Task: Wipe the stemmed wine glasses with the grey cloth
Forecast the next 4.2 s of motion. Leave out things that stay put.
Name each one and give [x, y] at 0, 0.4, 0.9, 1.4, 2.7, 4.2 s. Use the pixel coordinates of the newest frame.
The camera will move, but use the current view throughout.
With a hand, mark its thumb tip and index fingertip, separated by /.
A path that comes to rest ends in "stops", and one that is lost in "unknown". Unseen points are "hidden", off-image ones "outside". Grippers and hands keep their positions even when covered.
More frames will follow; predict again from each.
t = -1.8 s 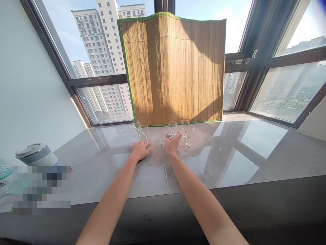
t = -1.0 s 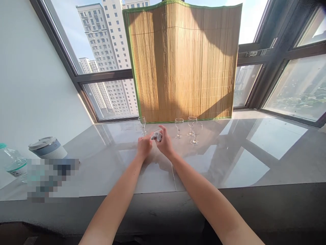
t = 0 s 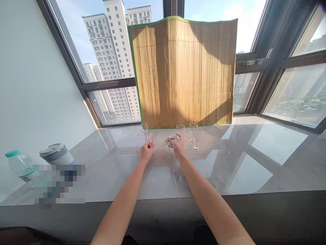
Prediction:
grey cloth: [172, 140] [160, 148] [170, 146] [179, 142] [166, 143] [169, 141]
clear stemmed wine glass: [145, 131] [145, 131] [145, 131] [145, 131] [143, 138] [160, 144]
clear stemmed wine glass: [151, 138] [156, 145] hidden hidden [181, 139] [181, 139]
left hand: [153, 145]/[154, 143] [158, 150]/[162, 147] [149, 146]/[151, 144] [152, 145]/[150, 143] [147, 144]/[143, 145] [154, 146]/[158, 142]
right hand: [169, 139]/[176, 134] [158, 151]/[161, 138] [169, 147]/[175, 139] [178, 143]/[186, 137] [166, 146]/[169, 135] [166, 142]/[171, 136]

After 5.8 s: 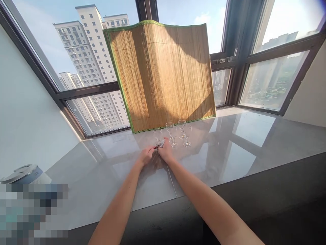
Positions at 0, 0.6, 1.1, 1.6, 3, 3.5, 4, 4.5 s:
grey cloth: [160, 145] [199, 123] [201, 130] [198, 131] stops
clear stemmed wine glass: [158, 139] [159, 137] [159, 137] [138, 140] [135, 139] stops
clear stemmed wine glass: [187, 135] [187, 135] [187, 135] [187, 135] [187, 135] [186, 136] [134, 152] [133, 149]
left hand: [152, 148]/[157, 148] [151, 149]/[154, 149] [164, 154]/[162, 147] [146, 150]/[142, 147] [152, 158]/[148, 153] [196, 149]/[192, 146] [146, 166]/[142, 160] [180, 153]/[175, 146]
right hand: [160, 146]/[163, 137] [193, 123]/[202, 115] [199, 131]/[203, 124] stops

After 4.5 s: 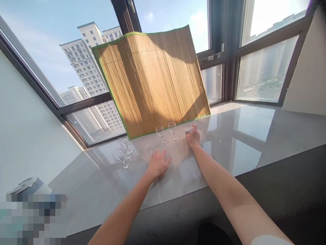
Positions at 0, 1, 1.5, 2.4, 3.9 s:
grey cloth: [188, 133] [189, 133] [188, 133] [188, 134] [172, 145]
clear stemmed wine glass: [172, 131] [172, 131] [167, 134] [136, 149] [136, 149]
left hand: [169, 158]/[165, 150] [164, 153]/[161, 149] [178, 146]/[175, 145] [133, 169]/[128, 165] [133, 159]/[131, 161]
right hand: [189, 134]/[192, 126] [189, 135]/[192, 126] [189, 134]/[192, 126] [189, 135]/[191, 127] [171, 148]/[172, 135]

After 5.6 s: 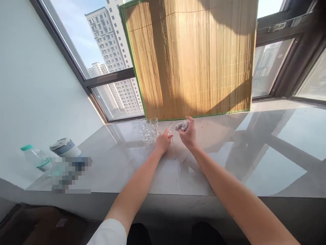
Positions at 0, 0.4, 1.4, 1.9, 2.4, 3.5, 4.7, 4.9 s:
grey cloth: [182, 126] [182, 127] [188, 126] [181, 134] [179, 136] hidden [174, 130] [180, 128]
clear stemmed wine glass: [171, 131] [175, 132] [177, 133] [173, 132] [174, 133] [193, 121] stops
clear stemmed wine glass: hidden hidden hidden hidden hidden [149, 133] [169, 134] [172, 134]
left hand: [172, 135]/[169, 128] [170, 138]/[171, 131] [173, 138]/[175, 132] [176, 134]/[173, 137] [177, 136]/[175, 134] [156, 133]/[148, 129] [166, 137]/[168, 137] [165, 138]/[171, 135]
right hand: [182, 130]/[186, 119] [182, 130]/[182, 120] [185, 127]/[189, 121] [180, 135]/[178, 126] [179, 137]/[177, 130] unknown

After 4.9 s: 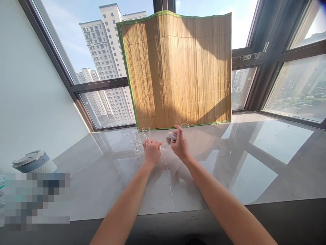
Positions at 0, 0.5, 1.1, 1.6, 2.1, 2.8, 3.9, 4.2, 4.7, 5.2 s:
grey cloth: [172, 138] [171, 142] [172, 142] [171, 143] [174, 138] [169, 142] [171, 148] [177, 144] [180, 142] [175, 142]
clear stemmed wine glass: [136, 145] [136, 145] [136, 145] [136, 145] [136, 145] [136, 145] [136, 145] [136, 145] [137, 141] [143, 136]
clear stemmed wine glass: [164, 144] [163, 143] [163, 143] [164, 143] [166, 142] [160, 139] [186, 136] stops
left hand: [157, 148]/[163, 146] [153, 146]/[158, 142] [153, 146]/[158, 143] [154, 144]/[159, 143] [154, 147]/[159, 143] [162, 144]/[163, 145] [149, 140]/[149, 138] [135, 143]/[124, 142] [141, 143]/[135, 142] [146, 141]/[141, 137]
right hand: [173, 142]/[174, 127] [171, 141]/[175, 129] [171, 139]/[172, 131] [166, 143]/[173, 133] [170, 139]/[175, 132] [167, 142]/[171, 133] [174, 146]/[181, 137] [181, 144]/[190, 137] [183, 140]/[192, 136] [178, 140]/[188, 133]

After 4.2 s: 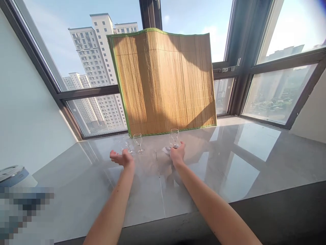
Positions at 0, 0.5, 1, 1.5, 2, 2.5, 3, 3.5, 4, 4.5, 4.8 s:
grey cloth: [169, 150] [171, 148] [166, 148] [160, 148] [167, 145] [159, 156] [164, 160] [177, 156] [163, 160] [155, 146] [158, 144]
clear stemmed wine glass: [125, 150] [128, 149] [135, 143] [154, 152] [151, 147] hidden hidden hidden hidden [175, 151] [175, 151]
clear stemmed wine glass: [138, 143] [138, 143] [138, 143] [138, 143] [138, 143] [138, 143] [138, 143] [137, 143] [140, 145] [149, 149] [151, 146]
left hand: [126, 151]/[115, 150] [133, 151]/[126, 149] [138, 148]/[133, 144] [148, 155]/[153, 148] [154, 153]/[153, 148] unknown
right hand: [172, 149]/[181, 142] [174, 145]/[182, 140] [169, 146]/[178, 138] [161, 149]/[162, 137] [165, 145]/[170, 138] [160, 157]/[159, 148] [166, 158]/[169, 150] [177, 153]/[182, 149] [163, 158]/[168, 147] [158, 149]/[156, 139] [160, 146]/[158, 138]

